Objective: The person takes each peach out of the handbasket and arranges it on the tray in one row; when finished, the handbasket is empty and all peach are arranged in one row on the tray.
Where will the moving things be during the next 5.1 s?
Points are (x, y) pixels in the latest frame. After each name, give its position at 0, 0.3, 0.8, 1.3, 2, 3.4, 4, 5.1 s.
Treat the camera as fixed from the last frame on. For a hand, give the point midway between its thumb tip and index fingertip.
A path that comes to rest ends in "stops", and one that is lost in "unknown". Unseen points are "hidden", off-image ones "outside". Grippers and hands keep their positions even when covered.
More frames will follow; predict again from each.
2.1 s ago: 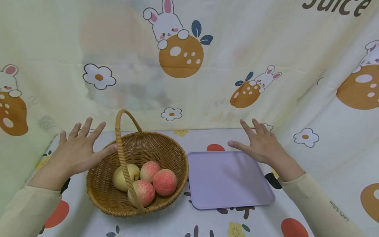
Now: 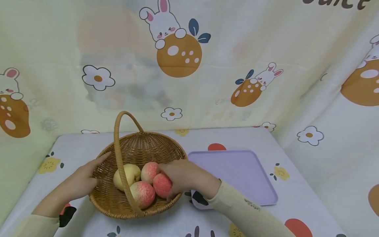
red speckled peach: (164, 185) (163, 179) (182, 153) (201, 147) (204, 167) (198, 172) stops
right hand: (169, 185) (169, 179) (185, 151) (205, 147) (210, 164) (200, 155) (166, 155) (150, 195)

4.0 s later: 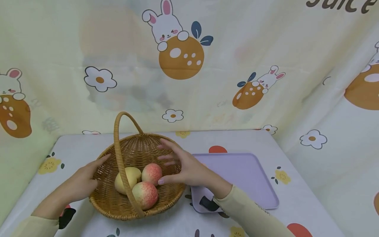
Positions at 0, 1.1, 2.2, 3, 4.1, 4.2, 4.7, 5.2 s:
pink and cream speckled peach: (145, 196) (146, 200) (184, 158) (221, 167) (218, 172) stops
right hand: (167, 158) (150, 198) (190, 155) (225, 160) (218, 158) (213, 153) (170, 154) (156, 168)

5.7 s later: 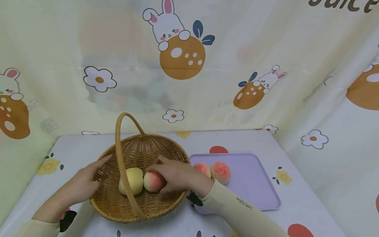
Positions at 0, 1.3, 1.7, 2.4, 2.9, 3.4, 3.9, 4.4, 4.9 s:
small pink and cream peach: (154, 181) (194, 160) (232, 159) (242, 173) (241, 173) stops
right hand: (160, 181) (202, 158) (237, 157) (246, 170) (242, 168) (212, 147) (159, 165) (145, 178) (147, 180)

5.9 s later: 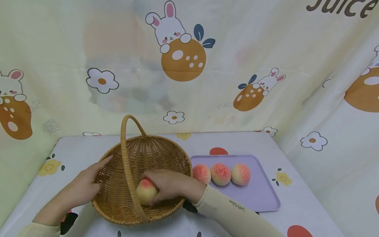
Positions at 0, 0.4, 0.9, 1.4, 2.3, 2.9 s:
yellow peach with red blush: (148, 191) (148, 184) (199, 162) (240, 164) (260, 176) (259, 174)
right hand: (153, 190) (155, 184) (204, 160) (244, 161) (262, 173) (261, 172)

